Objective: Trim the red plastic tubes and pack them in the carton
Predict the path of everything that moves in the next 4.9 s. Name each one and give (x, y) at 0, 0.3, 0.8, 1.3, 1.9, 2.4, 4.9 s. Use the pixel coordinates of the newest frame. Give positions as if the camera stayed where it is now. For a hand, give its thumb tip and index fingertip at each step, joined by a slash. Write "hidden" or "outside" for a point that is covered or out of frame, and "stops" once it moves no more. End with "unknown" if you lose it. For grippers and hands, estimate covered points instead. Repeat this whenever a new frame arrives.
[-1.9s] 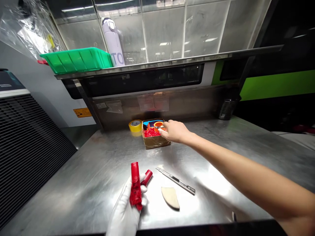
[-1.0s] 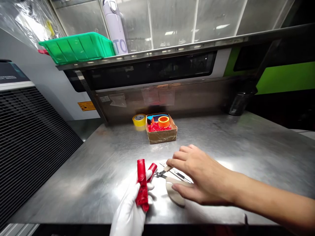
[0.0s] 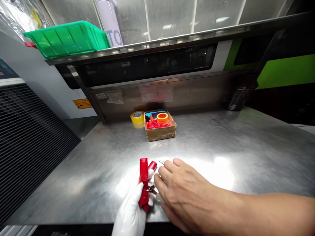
red plastic tube: (144, 184) (144, 184) (145, 185) (142, 184) (142, 185) (149, 189) (152, 202)
beige-handled cutting pliers: (155, 190) (155, 191) (155, 192) (171, 164) (185, 159) (189, 159) (189, 159)
left hand: (146, 181)/(146, 169) (144, 182)/(145, 170) (145, 181)/(150, 169) (141, 181)/(148, 169) (137, 178)/(148, 172) (144, 182)/(147, 171) (147, 194)/(157, 194)
right hand: (164, 203)/(166, 193) (163, 203)/(164, 193) (163, 199)/(166, 194) (175, 169)/(177, 164) (184, 171)/(178, 151) (159, 206)/(160, 204) (165, 199)/(168, 209)

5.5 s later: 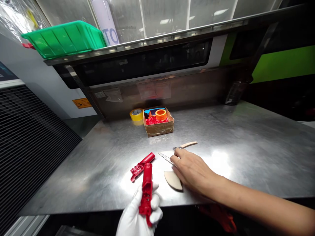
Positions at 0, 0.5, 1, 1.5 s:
red plastic tube: (147, 193) (145, 196) (146, 198) (148, 204)
metal utility knife: (168, 159) (167, 159) (172, 159) (171, 165)
left hand: (145, 189)/(156, 187) (145, 191)/(151, 182) (143, 196)/(150, 187) (144, 193)/(153, 188)
right hand: (176, 166)/(175, 167) (180, 162)/(176, 165) (183, 164)/(179, 164) (174, 172)/(180, 174)

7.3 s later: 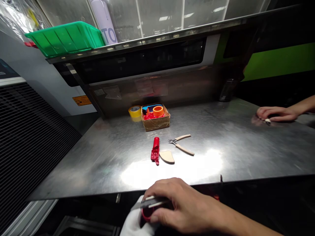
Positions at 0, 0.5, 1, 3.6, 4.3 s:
red plastic tube: hidden hidden hidden (147, 222) (140, 219)
metal utility knife: (154, 202) (153, 196) (151, 209) (154, 198) (168, 156)
right hand: (154, 217)/(148, 209) (159, 195)/(166, 204) (156, 208)/(162, 216) (152, 214)/(158, 213) (168, 158)/(173, 157)

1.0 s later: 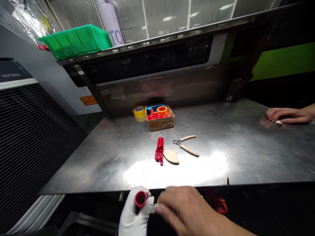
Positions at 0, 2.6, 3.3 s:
red plastic tube: hidden (150, 220) (145, 217)
metal utility knife: (155, 207) (158, 196) (172, 155)
right hand: (160, 206)/(166, 215) (156, 212)/(162, 211) (172, 158)/(176, 157)

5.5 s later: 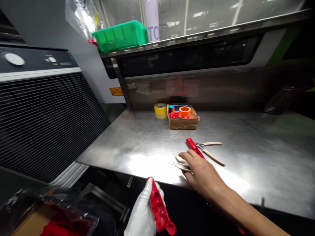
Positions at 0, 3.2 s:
red plastic tube: (195, 148) (177, 200)
metal utility knife: (183, 167) (199, 197)
right hand: (192, 170)/(181, 159) (210, 194)/(210, 206)

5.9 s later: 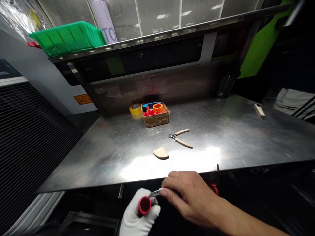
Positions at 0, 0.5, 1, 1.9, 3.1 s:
red plastic tube: (144, 206) (141, 203) (147, 203) (141, 201) (140, 215)
metal utility knife: (157, 193) (154, 196) (153, 192) (153, 205) (166, 150)
left hand: (159, 202)/(154, 206) (154, 197)/(150, 202) (156, 196)/(154, 202) (154, 196)/(149, 195) (136, 185)/(147, 195)
right hand: (163, 192)/(167, 198) (161, 197)/(166, 204) (151, 210)/(156, 200) (160, 200)/(165, 208) (162, 152)/(167, 151)

